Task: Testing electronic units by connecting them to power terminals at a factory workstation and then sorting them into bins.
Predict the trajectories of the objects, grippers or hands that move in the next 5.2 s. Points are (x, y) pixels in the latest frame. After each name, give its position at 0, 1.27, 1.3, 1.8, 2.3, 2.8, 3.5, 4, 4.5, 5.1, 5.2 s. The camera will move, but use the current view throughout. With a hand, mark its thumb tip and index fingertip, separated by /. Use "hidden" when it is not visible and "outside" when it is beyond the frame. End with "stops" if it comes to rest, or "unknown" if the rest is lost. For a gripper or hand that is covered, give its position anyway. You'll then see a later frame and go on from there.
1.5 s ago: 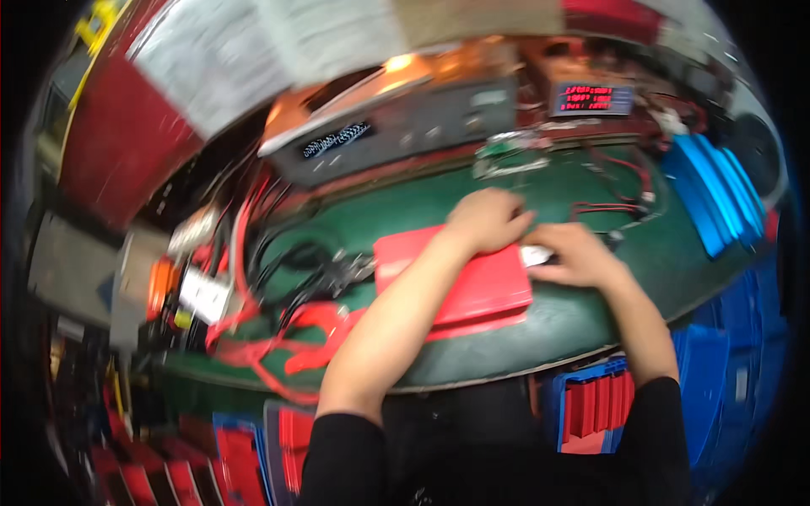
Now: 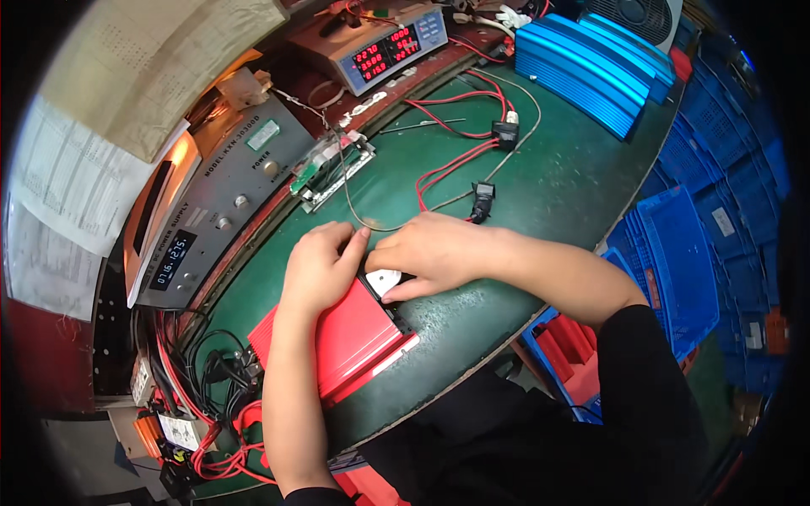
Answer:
red power inverter: (335, 339) (335, 339) (335, 339) (335, 339) (335, 339) (335, 339) (335, 339) (335, 339) (335, 332) (340, 323) (354, 333)
white power plug with red leads: (383, 281) (399, 311) (399, 309) (432, 279) (427, 274) (417, 296) (432, 262) hidden hidden hidden (441, 263)
black clamp with cable: (235, 369) (235, 369) (235, 369) (235, 369) (235, 369) (235, 369) (235, 369) (259, 353) (232, 343) stops
red clamp with cable: (251, 417) (251, 417) (251, 417) (251, 417) (251, 417) (251, 417) (251, 417) (251, 417) (251, 417) (279, 421) (279, 426)
left hand: (365, 232)/(347, 250) (371, 231)/(356, 243) (371, 230)/(356, 242) (397, 216)/(381, 226) (390, 210)/(381, 214) (378, 221)/(366, 238) (382, 278)/(354, 252) (240, 406)/(222, 360) (234, 388)/(206, 357) (293, 439)/(246, 408) (285, 443)/(243, 415)
right hand: (394, 299)/(380, 271) (396, 311)/(423, 313) (397, 311)/(424, 310) (439, 295)/(429, 273) (435, 282)/(433, 262) (425, 312)/(419, 292) (416, 247)/(422, 220) (387, 323)/(336, 297) (390, 312)/(340, 281) (357, 371)/(285, 320) (365, 390)/(296, 332)

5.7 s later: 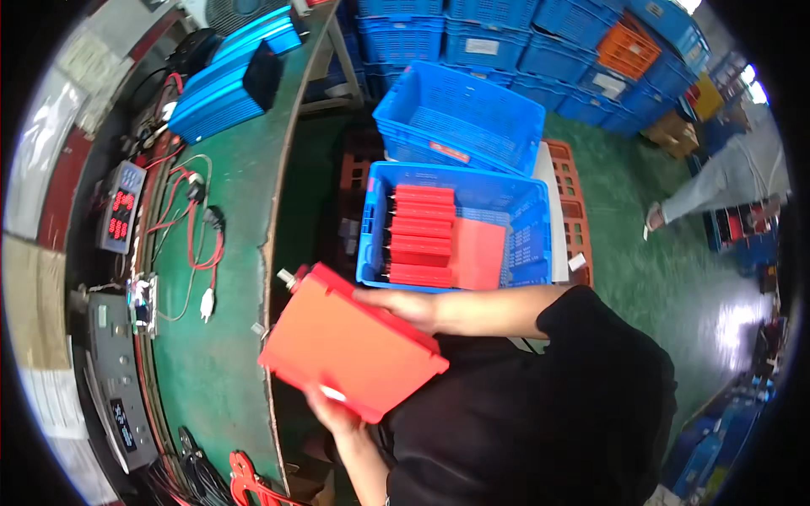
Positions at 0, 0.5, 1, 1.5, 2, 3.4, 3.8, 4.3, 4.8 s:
red power inverter: (352, 345) (491, 229) (486, 217) (493, 214) (492, 210) (492, 210) (492, 210) (492, 210) hidden
red power inverter: hidden hidden hidden hidden hidden (463, 480) outside (226, 398) (218, 392)
left hand: (304, 383)/(311, 356) (305, 358)/(317, 335) (310, 465)/(316, 455) (299, 457)/(306, 448) (284, 461)/(286, 449) (467, 471)/(473, 471) outside (289, 423)/(293, 421) (272, 406)/(231, 411)
right hand: (349, 291)/(325, 316) (492, 230)/(492, 204) (486, 225)/(482, 200) (504, 221)/(498, 234) (492, 210)/(488, 213) (237, 224)/(234, 233) (410, 468)/(344, 463) (253, 399)/(216, 409) (216, 285)/(210, 279)

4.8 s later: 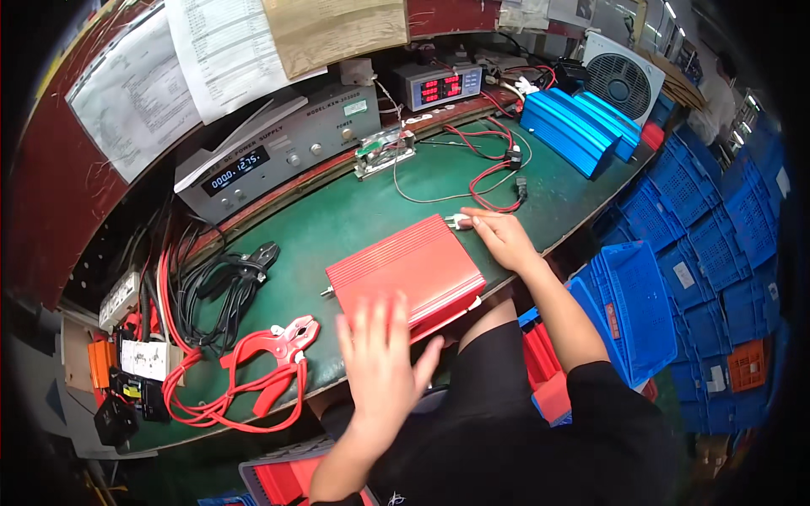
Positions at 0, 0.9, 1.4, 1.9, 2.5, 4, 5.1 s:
red power inverter: (405, 281) (376, 251) (356, 228) (358, 236) (358, 236) (360, 239) (377, 272)
white power plug with red leads: (461, 221) (498, 216) (498, 216) (498, 216) (498, 216) (498, 216) (431, 223)
black clamp with cable: (251, 268) (255, 263) (271, 267) (274, 267) (277, 274) stops
red clamp with cable: (281, 350) (281, 350) (281, 350) (281, 350) (281, 350) (302, 324) (266, 331)
left hand: (429, 341)/(398, 305) (247, 296)/(210, 267) (266, 304)/(231, 269) (267, 309)/(238, 267) (225, 309)/(208, 286) (309, 360)/(270, 327) (409, 214)/(400, 217)
right hand: (472, 223)/(463, 213) (384, 234)/(376, 200) (363, 211)/(354, 183) (358, 219)/(349, 190) (355, 222)/(348, 194) (356, 224)/(343, 196) (444, 232)/(433, 215)

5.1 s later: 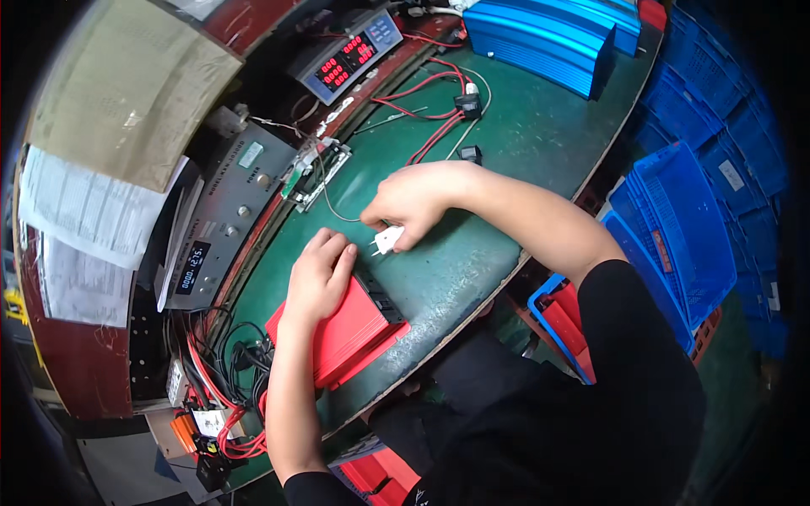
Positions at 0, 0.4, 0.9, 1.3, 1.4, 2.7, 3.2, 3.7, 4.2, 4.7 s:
white power plug with red leads: (389, 239) (376, 274) (390, 267) (393, 265) (392, 266) (386, 272) (385, 272) (388, 270) (395, 298) (401, 295)
left hand: (353, 247)/(350, 248) (352, 229)/(348, 247) (356, 230)/(353, 243) (362, 231)/(359, 242) (361, 231)/(358, 242) (361, 234)/(354, 248) (360, 233)/(353, 249) (357, 235)/(345, 251) (360, 231)/(346, 250) (361, 230)/(351, 248)
right hand: (404, 248)/(388, 228) (387, 288)/(373, 264) (396, 285)/(386, 263) (396, 283)/(386, 260) (394, 285)/(385, 261) (390, 289)/(384, 260) (388, 288)/(386, 258) (392, 291)/(406, 268) (393, 301)/(428, 298) (394, 311)/(420, 294)

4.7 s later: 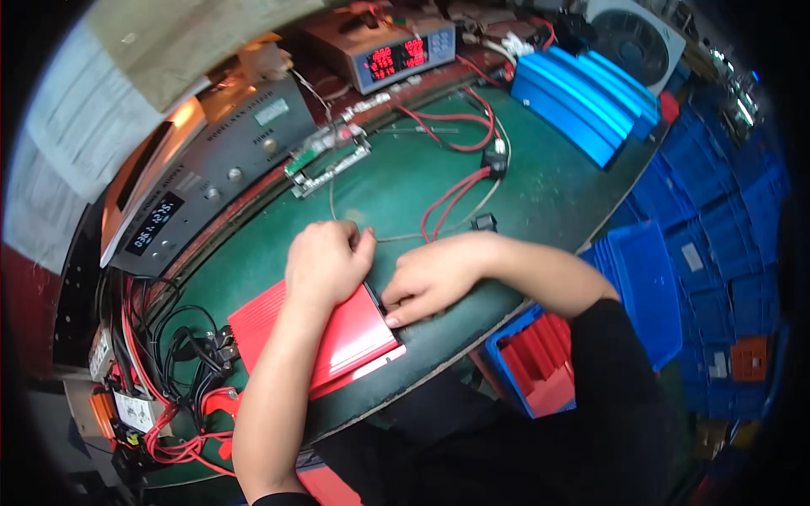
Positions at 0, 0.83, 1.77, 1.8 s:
left hand: (370, 233)/(349, 250) (378, 229)/(358, 247) (201, 390)/(183, 333) (202, 391)/(183, 332)
right hand: (395, 329)/(417, 316) (410, 327)/(409, 304) (399, 342)/(341, 317) (399, 342)/(341, 317)

